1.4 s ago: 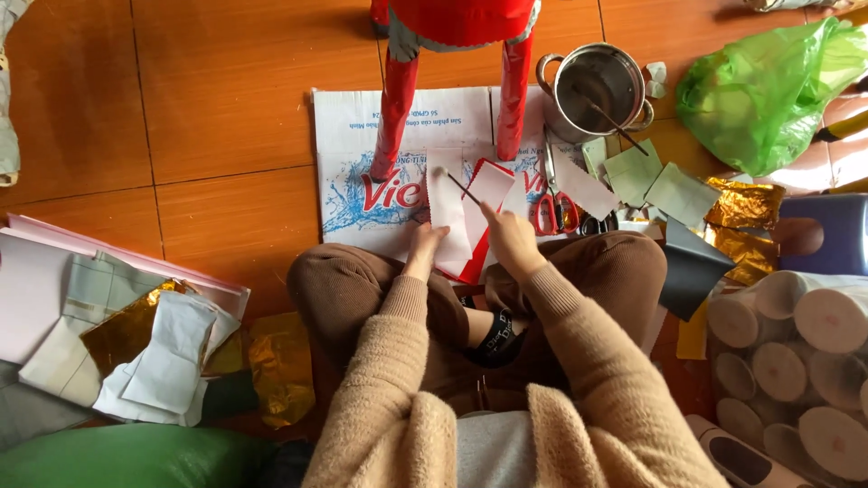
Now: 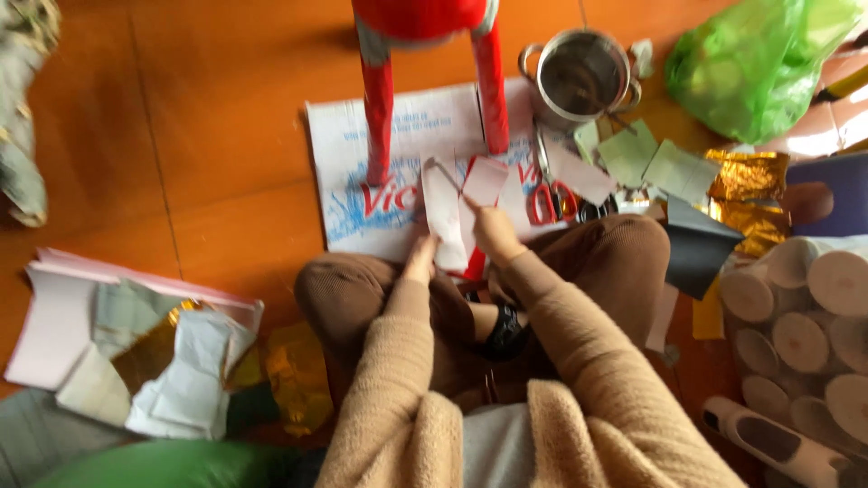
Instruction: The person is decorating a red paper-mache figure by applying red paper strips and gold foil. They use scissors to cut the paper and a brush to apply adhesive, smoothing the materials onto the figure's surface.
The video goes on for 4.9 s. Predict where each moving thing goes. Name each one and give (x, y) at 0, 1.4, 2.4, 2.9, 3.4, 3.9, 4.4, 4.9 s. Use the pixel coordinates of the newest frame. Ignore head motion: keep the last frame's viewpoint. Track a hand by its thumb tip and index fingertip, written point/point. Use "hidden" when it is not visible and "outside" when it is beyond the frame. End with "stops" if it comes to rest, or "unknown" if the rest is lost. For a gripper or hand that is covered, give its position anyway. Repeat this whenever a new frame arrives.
red paper strip with white back: (443, 217) (448, 177) hidden outside outside outside outside outside
thin glue brush: (457, 186) (643, 99) (643, 99) (643, 99) (643, 99) (643, 99) (643, 99) hidden
left hand: (444, 232)/(441, 234) (433, 168)/(439, 176) unknown
right hand: (482, 219)/(465, 197) (475, 200)/(472, 180) unknown

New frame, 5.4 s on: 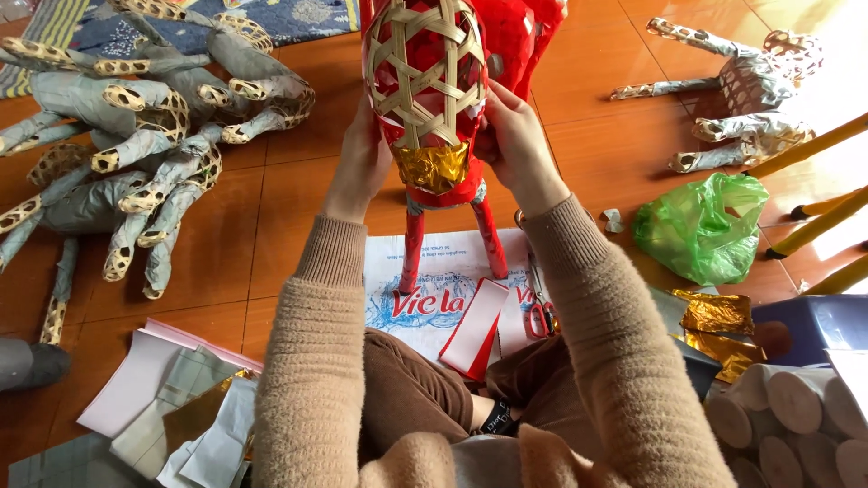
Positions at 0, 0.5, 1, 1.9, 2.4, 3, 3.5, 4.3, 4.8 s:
red paper strip with white back: (475, 325) (475, 325) (475, 325) (482, 330) (473, 313) (468, 321) (463, 322) (455, 323) (453, 314)
thin glue brush: hidden hidden hidden (551, 257) (553, 249) (463, 292) (484, 351) (447, 289) (465, 287)
left hand: (403, 111)/(384, 57) (374, 134)/(363, 75) (357, 170)/(348, 126) (468, 343)/(459, 337) (465, 327)/(458, 328) (468, 331)/(457, 329) (459, 339)/(459, 340) (454, 341)/(453, 347) (441, 344)/(450, 333)
right hand: (477, 83)/(458, 83) (517, 106)/(500, 36) (545, 157)/(505, 118) (552, 285)/(558, 274) (559, 273)/(549, 277) (491, 314)/(478, 305) (510, 375)/(499, 365) (469, 315)/(460, 301) (479, 316)/(470, 299)

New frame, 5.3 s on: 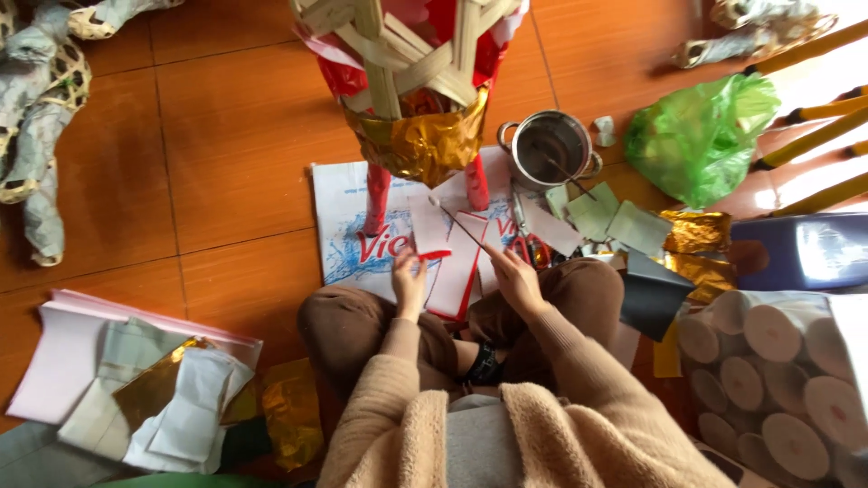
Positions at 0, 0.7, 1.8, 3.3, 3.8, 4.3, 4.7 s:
red paper strip with white back: (430, 228) (453, 252) outside outside outside outside outside
thin glue brush: (462, 226) (562, 212) (562, 212) hidden hidden hidden hidden
left hand: (427, 260)/(420, 255) (451, 237)/(444, 230) outside outside outside outside outside
right hand: (494, 257)/(485, 243) (455, 237)/(455, 230) outside outside outside outside outside

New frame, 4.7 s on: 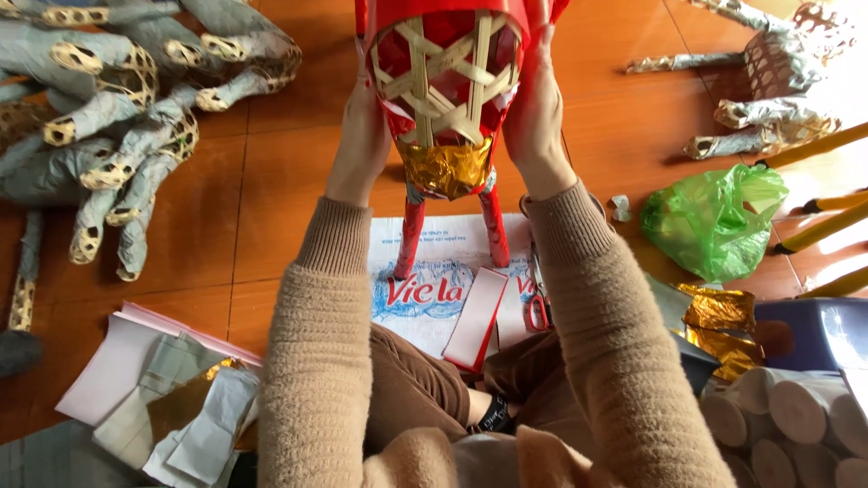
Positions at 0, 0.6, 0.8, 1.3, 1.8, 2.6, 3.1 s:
red paper strip with white back: (476, 317) (476, 317) (476, 317) (491, 312) (483, 306) (468, 304) (465, 303)
thin glue brush: hidden hidden hidden (555, 253) (545, 253) (475, 287) (503, 373)
left hand: (404, 77)/(401, 42) (348, 138)/(348, 107) (437, 268)/(423, 254) (475, 338)/(463, 332) (459, 321)/(454, 322) (472, 320)/(465, 325) (468, 327)/(460, 333)
right hand: (542, 33)/outside (577, 128)/(549, 100) (556, 248)/(566, 239) (558, 278)/(562, 269) (551, 277)/(535, 279) (497, 310)/(486, 294) (526, 386)/(520, 380)

